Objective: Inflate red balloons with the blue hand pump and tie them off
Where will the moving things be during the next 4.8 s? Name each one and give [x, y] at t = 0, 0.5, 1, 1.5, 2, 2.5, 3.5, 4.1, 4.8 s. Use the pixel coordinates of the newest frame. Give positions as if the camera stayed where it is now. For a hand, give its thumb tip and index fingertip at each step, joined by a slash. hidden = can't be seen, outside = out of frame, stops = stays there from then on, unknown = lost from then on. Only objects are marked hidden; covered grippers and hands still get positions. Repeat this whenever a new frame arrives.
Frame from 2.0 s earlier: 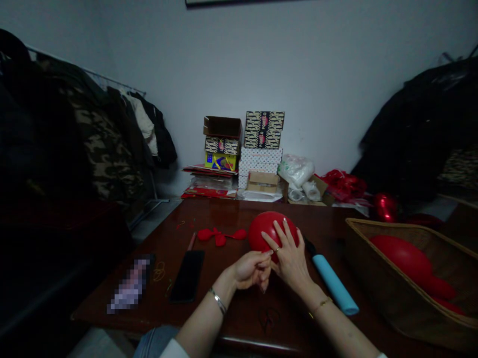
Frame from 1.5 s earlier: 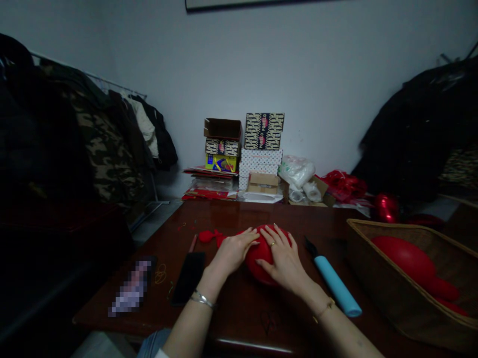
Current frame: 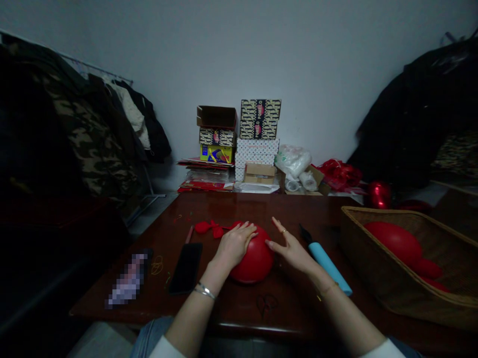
right hand: [269, 242]/[273, 219] [276, 274]/[271, 269] [270, 306]/[267, 302] [273, 298]/[272, 300] [272, 290]/[274, 293] [277, 282]/[274, 284] [279, 278]/[277, 282] [276, 278]/[273, 277] [281, 279]/[273, 275]

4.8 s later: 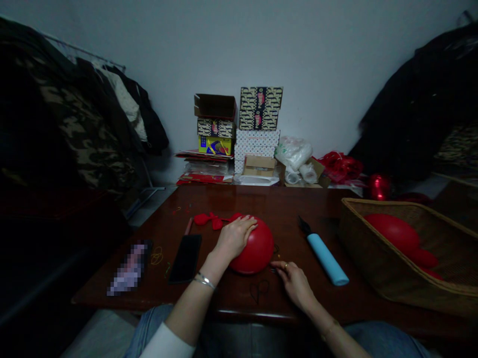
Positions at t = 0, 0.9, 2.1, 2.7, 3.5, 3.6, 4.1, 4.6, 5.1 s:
thin rubber band: [276, 252] [277, 257] [258, 223] [258, 232] [251, 223] [252, 224] hidden hidden hidden
left hand: [254, 228]/[259, 222] [255, 228]/[259, 222] [253, 227]/[258, 221] [253, 228]/[258, 223] [249, 220]/[254, 208] [249, 220]/[254, 208] [254, 224]/[255, 206] [252, 221]/[256, 221] [248, 225]/[255, 222]
right hand: [279, 268]/[272, 265] [280, 262]/[279, 265] [263, 226]/[261, 223] [262, 230]/[257, 239] [254, 230]/[254, 217] [252, 230]/[252, 218] [247, 225]/[244, 224] [244, 226]/[242, 220] [248, 224]/[244, 224]

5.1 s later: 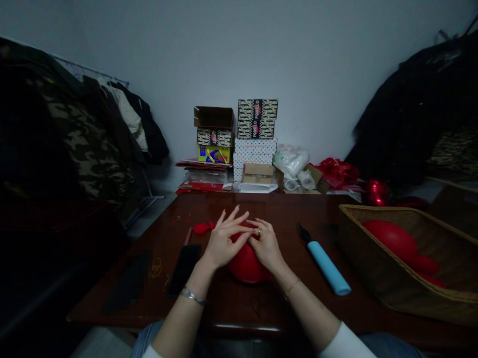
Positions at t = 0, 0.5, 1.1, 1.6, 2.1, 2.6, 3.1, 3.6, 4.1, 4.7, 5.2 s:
inflated red balloon: [250, 256] [251, 256] [257, 253] [262, 254] [258, 254] [261, 254] [248, 256] [244, 262] [244, 251] [243, 258] [251, 255]
left hand: [247, 235]/[254, 231] [245, 236]/[249, 232] [241, 234]/[244, 232] [238, 235]/[242, 233] [243, 233]/[247, 228] [243, 237]/[247, 235] [231, 226]/[235, 229] [227, 230]/[227, 233] [232, 216]/[228, 227] [250, 246]/[253, 231] [248, 236]/[255, 234]
right hand: [247, 234]/[243, 233] [248, 235]/[243, 237] [245, 236]/[239, 235] [246, 238]/[240, 238] [251, 230]/[249, 232] [249, 235]/[244, 237] [245, 233]/[242, 232] [250, 232]/[247, 230] [245, 241]/[239, 238] [250, 242]/[245, 246] [260, 234]/[251, 226]

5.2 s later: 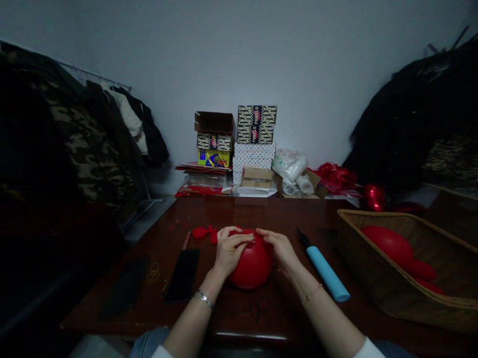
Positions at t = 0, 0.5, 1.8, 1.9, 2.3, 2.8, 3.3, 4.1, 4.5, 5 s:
inflated red balloon: [249, 260] [253, 261] [248, 263] [245, 261] [248, 261] [250, 261] [253, 257] [262, 253] stops
left hand: [247, 241]/[254, 238] [249, 245]/[260, 238] [244, 234]/[245, 231] [238, 231]/[238, 222] [243, 240]/[249, 234] [240, 241]/[243, 240] [241, 238]/[243, 236] [240, 243]/[242, 242] [237, 237]/[240, 236] [240, 242]/[247, 243]
right hand: [259, 239]/[250, 231] [254, 239]/[249, 238] [241, 240]/[240, 239] [242, 238]/[242, 240] [245, 238]/[246, 240] [245, 241]/[241, 242] [249, 239]/[249, 242] [247, 240]/[242, 241] stops

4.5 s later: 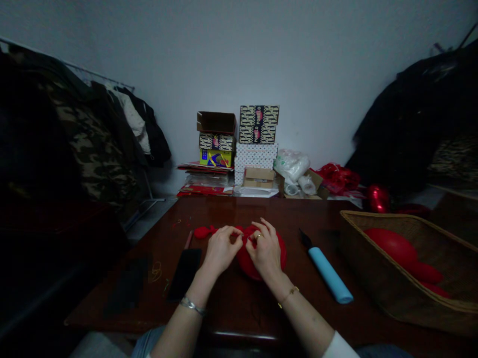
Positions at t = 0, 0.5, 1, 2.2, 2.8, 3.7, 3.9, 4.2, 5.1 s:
inflated red balloon: [262, 254] [265, 254] [264, 254] [264, 256] [253, 259] [247, 264] [250, 267] [250, 262] [247, 267]
left hand: [239, 237]/[243, 236] [243, 242]/[249, 243] [243, 242]/[246, 242] [246, 244]/[250, 246] [237, 239]/[238, 239] [244, 240]/[249, 241] [244, 244]/[249, 245] [243, 243]/[245, 242] [246, 237]/[249, 240]

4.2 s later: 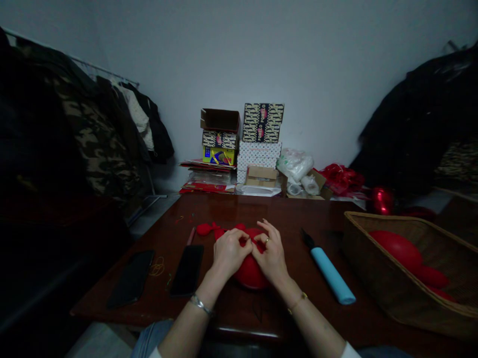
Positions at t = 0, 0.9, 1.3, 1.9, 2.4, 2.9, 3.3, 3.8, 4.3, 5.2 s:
inflated red balloon: [254, 260] [250, 264] [248, 257] [245, 262] [245, 263] [247, 258] [250, 258] [254, 255] [254, 266] [256, 260]
left hand: [247, 241]/[249, 239] [250, 235]/[253, 238] [246, 232]/[249, 234] [244, 231]/[247, 233] [251, 243]/[252, 235] [241, 228]/[241, 232] [245, 233]/[247, 231] [247, 233]/[251, 231] [247, 232]/[250, 232] [245, 230]/[248, 234]
right hand: [255, 242]/[255, 244] [255, 243]/[254, 243] [256, 240]/[252, 238] [253, 243]/[253, 233] [244, 253]/[250, 232] [243, 268]/[251, 231] [244, 263]/[252, 229] [251, 238]/[249, 240] [250, 239]/[251, 237] [261, 235]/[261, 229]

